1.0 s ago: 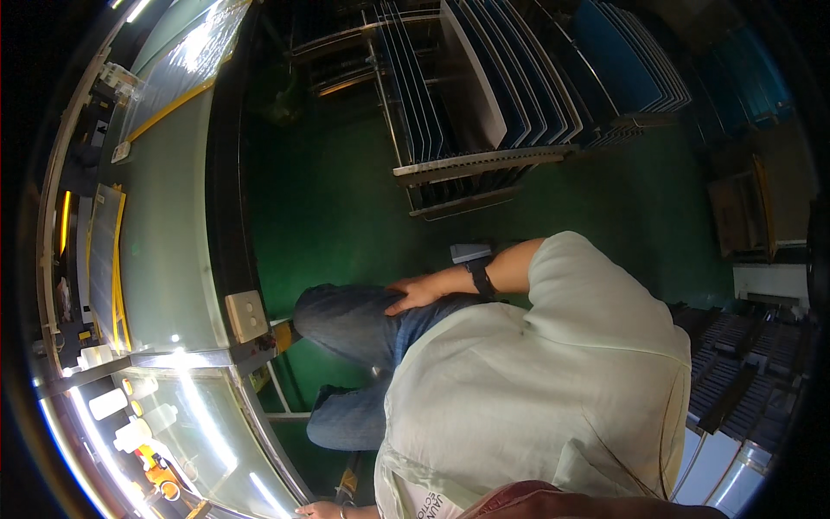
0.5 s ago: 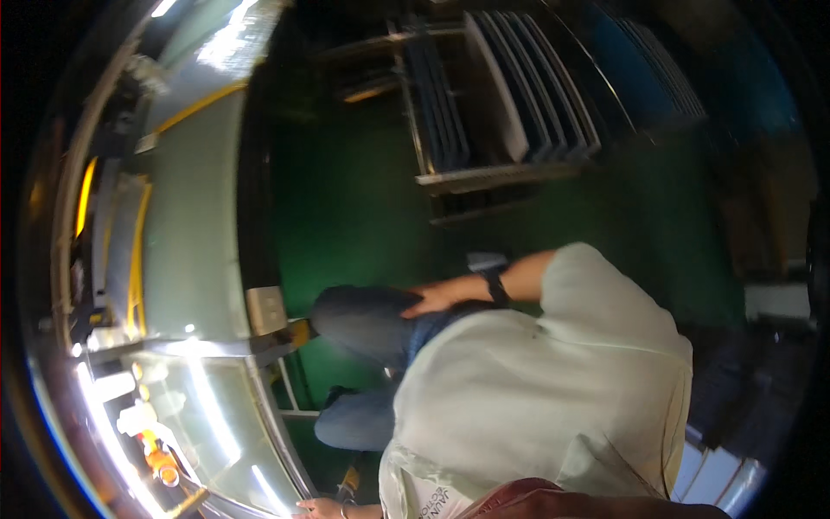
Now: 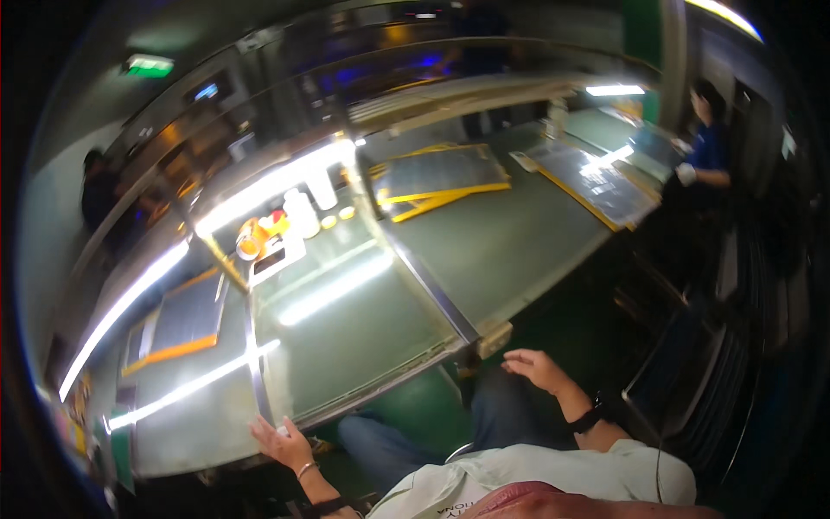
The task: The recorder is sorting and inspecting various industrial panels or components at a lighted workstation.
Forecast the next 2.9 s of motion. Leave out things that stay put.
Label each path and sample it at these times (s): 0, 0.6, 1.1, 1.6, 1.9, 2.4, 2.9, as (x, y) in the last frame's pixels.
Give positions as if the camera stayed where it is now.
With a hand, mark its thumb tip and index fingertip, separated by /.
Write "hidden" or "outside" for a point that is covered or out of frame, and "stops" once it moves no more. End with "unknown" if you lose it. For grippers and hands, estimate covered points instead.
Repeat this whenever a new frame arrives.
left hand: (285, 421)/(257, 415) (361, 358)/(339, 345) (355, 362)/(335, 349) unknown
right hand: (511, 365)/(506, 360) (466, 190)/(465, 189) (458, 240)/(467, 243) (459, 236)/(466, 239) (461, 235)/(468, 238) (464, 234)/(475, 237) (466, 232)/(478, 235)

